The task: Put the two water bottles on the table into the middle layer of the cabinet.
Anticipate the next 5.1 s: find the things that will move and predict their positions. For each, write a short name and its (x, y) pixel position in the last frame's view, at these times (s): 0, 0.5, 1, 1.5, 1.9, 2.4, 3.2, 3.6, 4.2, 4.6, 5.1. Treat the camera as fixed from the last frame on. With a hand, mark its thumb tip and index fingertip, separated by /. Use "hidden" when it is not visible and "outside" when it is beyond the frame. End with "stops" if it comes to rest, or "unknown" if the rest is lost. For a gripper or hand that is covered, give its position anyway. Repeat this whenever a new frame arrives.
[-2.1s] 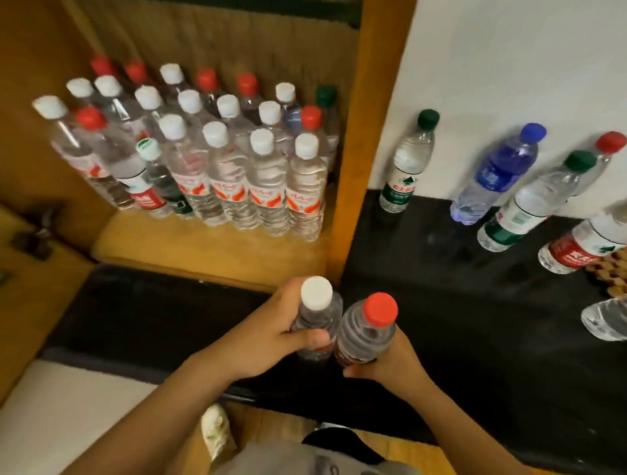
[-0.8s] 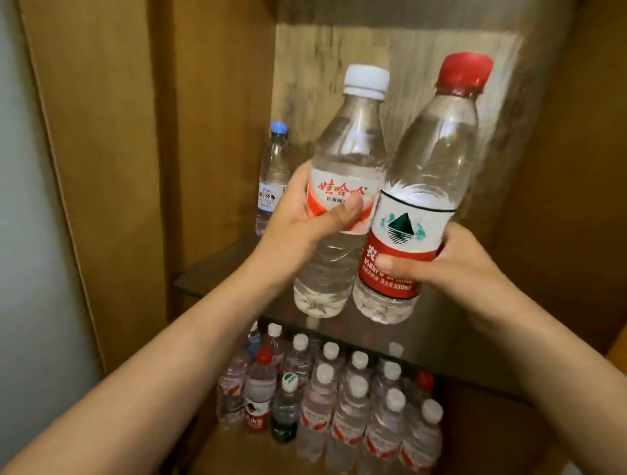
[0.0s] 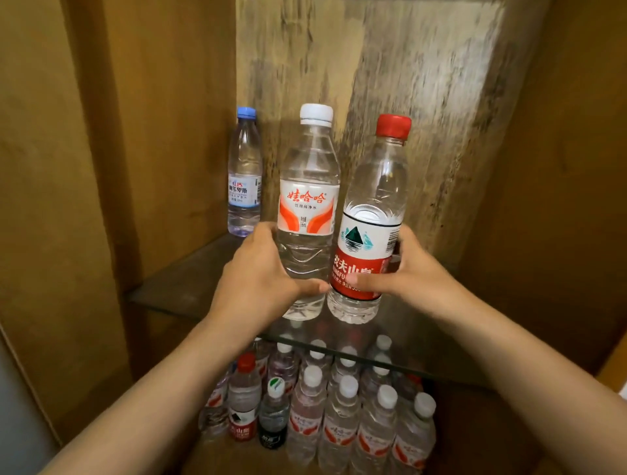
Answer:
white-capped Wahaha water bottle: (308, 214) (299, 196) (289, 184) (276, 179) (275, 177) (273, 178) (276, 189) stops
red-capped Nongfu Spring water bottle: (371, 223) (351, 206) (335, 196) (313, 188) (311, 185) (309, 185) (307, 193) stops
left hand: (334, 285)/(289, 228) (316, 246)/(287, 210) (301, 225)/(271, 194) (286, 215)/(256, 180) (283, 215)/(255, 175) (286, 224)/(264, 181) (380, 416)/(389, 437) outside outside (505, 392)/(469, 375) (494, 380)/(477, 373)
right hand: (342, 276)/(370, 220) (330, 255)/(352, 213) (322, 234)/(342, 201) (305, 222)/(322, 194) (303, 219)/(320, 193) (302, 235)/(317, 213) (389, 390)/(384, 381) outside outside outside (621, 445)/(626, 436)

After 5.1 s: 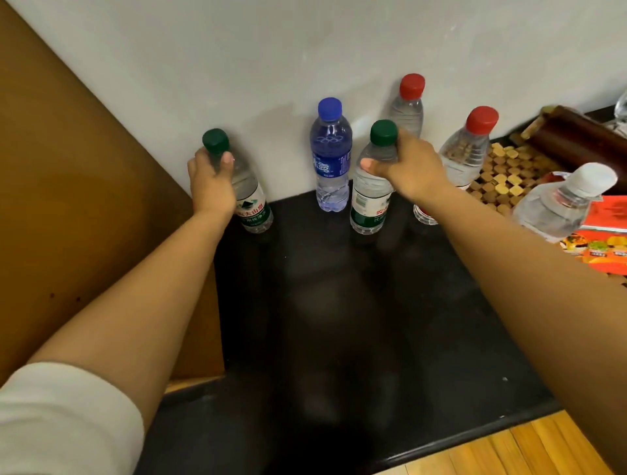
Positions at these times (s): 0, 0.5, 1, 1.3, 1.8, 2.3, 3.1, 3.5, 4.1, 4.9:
green-capped Nongfu Spring water bottle: (240, 184) (262, 238) (259, 364) (251, 412) (269, 365) outside hidden hidden hidden hidden
green-capped Nongfu Spring water bottle: (374, 179) (361, 229) (320, 350) (307, 398) (318, 359) outside hidden hidden hidden hidden
left hand: (224, 148)/(215, 146) (248, 209)/(248, 197) (250, 355)/(255, 322) (255, 410)/(246, 363) (293, 410)/(256, 352) outside/(150, 453) unknown
right hand: (361, 158)/(376, 141) (342, 211)/(362, 195) (295, 347)/(320, 298) (288, 399)/(300, 339) (317, 395)/(315, 343) outside/(186, 437) unknown

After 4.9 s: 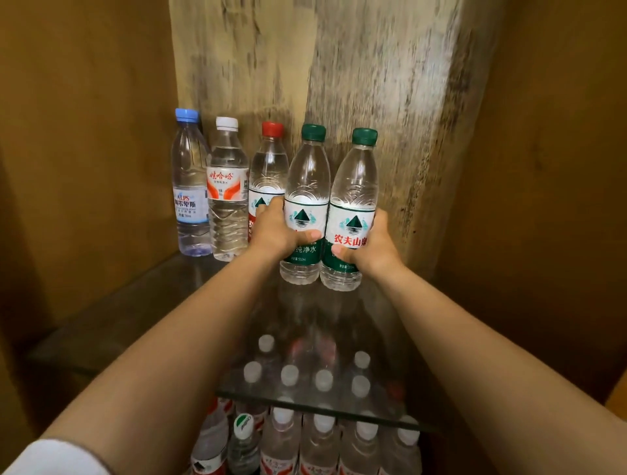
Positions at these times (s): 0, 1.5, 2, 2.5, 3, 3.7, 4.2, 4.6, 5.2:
green-capped Nongfu Spring water bottle: (351, 212) (345, 203) (347, 199) (340, 192) stops
blue Ice Dew water bottle: (563, 428) (563, 428) (563, 428) (563, 428) (563, 428) (563, 428) (576, 441) (589, 464) outside
left hand: (321, 236)/(294, 207) (314, 241)/(289, 204) (325, 257)/(313, 232) (464, 402)/(457, 397) outside (575, 441)/(528, 407) (587, 429)/(558, 404) (596, 450)/(566, 422) outside
right hand: (332, 248)/(360, 214) (326, 239)/(356, 205) (322, 249)/(369, 217) (442, 375)/(433, 368) outside outside outside outside outside

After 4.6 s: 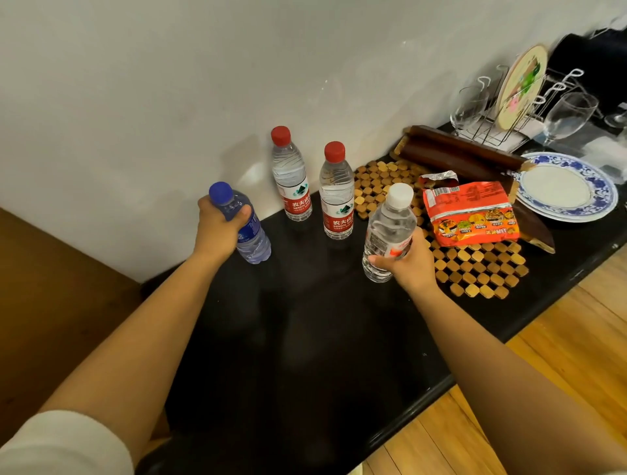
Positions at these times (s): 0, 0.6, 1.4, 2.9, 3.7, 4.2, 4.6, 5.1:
blue Ice Dew water bottle: (242, 224) (233, 306) (213, 389) hidden hidden hidden hidden hidden
white-capped Wahaha water bottle: (388, 235) (326, 288) (269, 347) hidden hidden hidden hidden hidden
left hand: (248, 206)/(228, 193) (249, 288)/(227, 264) (247, 417)/(210, 364) unknown
right hand: (367, 258)/(394, 225) (302, 319)/(329, 279) (249, 399)/(257, 351) unknown

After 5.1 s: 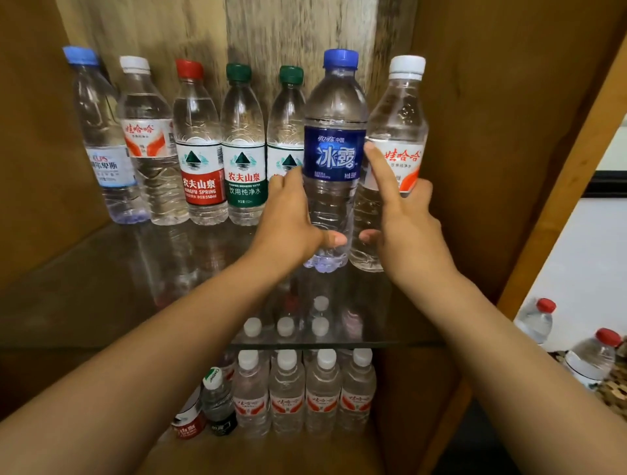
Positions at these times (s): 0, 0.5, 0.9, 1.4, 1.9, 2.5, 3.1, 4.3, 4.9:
blue Ice Dew water bottle: (333, 163) (334, 155) (335, 150) (333, 148) (331, 150) (330, 148) (331, 147) (392, 217) hidden
white-capped Wahaha water bottle: (389, 166) (384, 158) (380, 152) (374, 150) (376, 151) (375, 149) (375, 148) (421, 216) hidden
left hand: (349, 238)/(318, 168) (348, 214)/(315, 164) (348, 203)/(315, 161) (339, 200)/(311, 155) (341, 196)/(306, 140) (337, 197)/(308, 129) (336, 203)/(311, 134) (575, 448)/(571, 455) (566, 365)/(552, 344)
right hand: (362, 231)/(370, 139) (364, 208)/(363, 141) (359, 200)/(362, 141) (346, 174)/(357, 144) (361, 192)/(361, 133) (356, 219)/(352, 169) (345, 220)/(353, 170) (555, 424)/(548, 442) (612, 381)/(625, 362)

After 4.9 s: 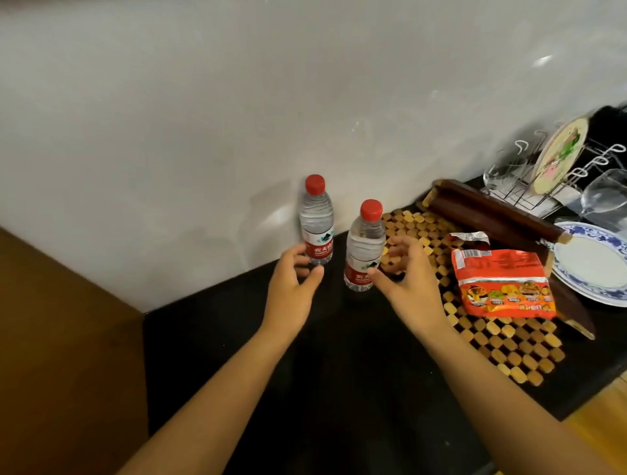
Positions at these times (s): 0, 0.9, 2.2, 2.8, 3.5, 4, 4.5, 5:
red-capped Nongfu Spring water bottle: (316, 221) (316, 240) outside outside outside hidden hidden hidden
red-capped Nongfu Spring water bottle: (364, 247) (363, 249) outside outside outside hidden hidden hidden
left hand: (321, 265)/(310, 241) (319, 219)/(313, 207) outside outside outside unknown
right hand: (366, 270)/(383, 240) (348, 232)/(358, 215) outside outside outside unknown

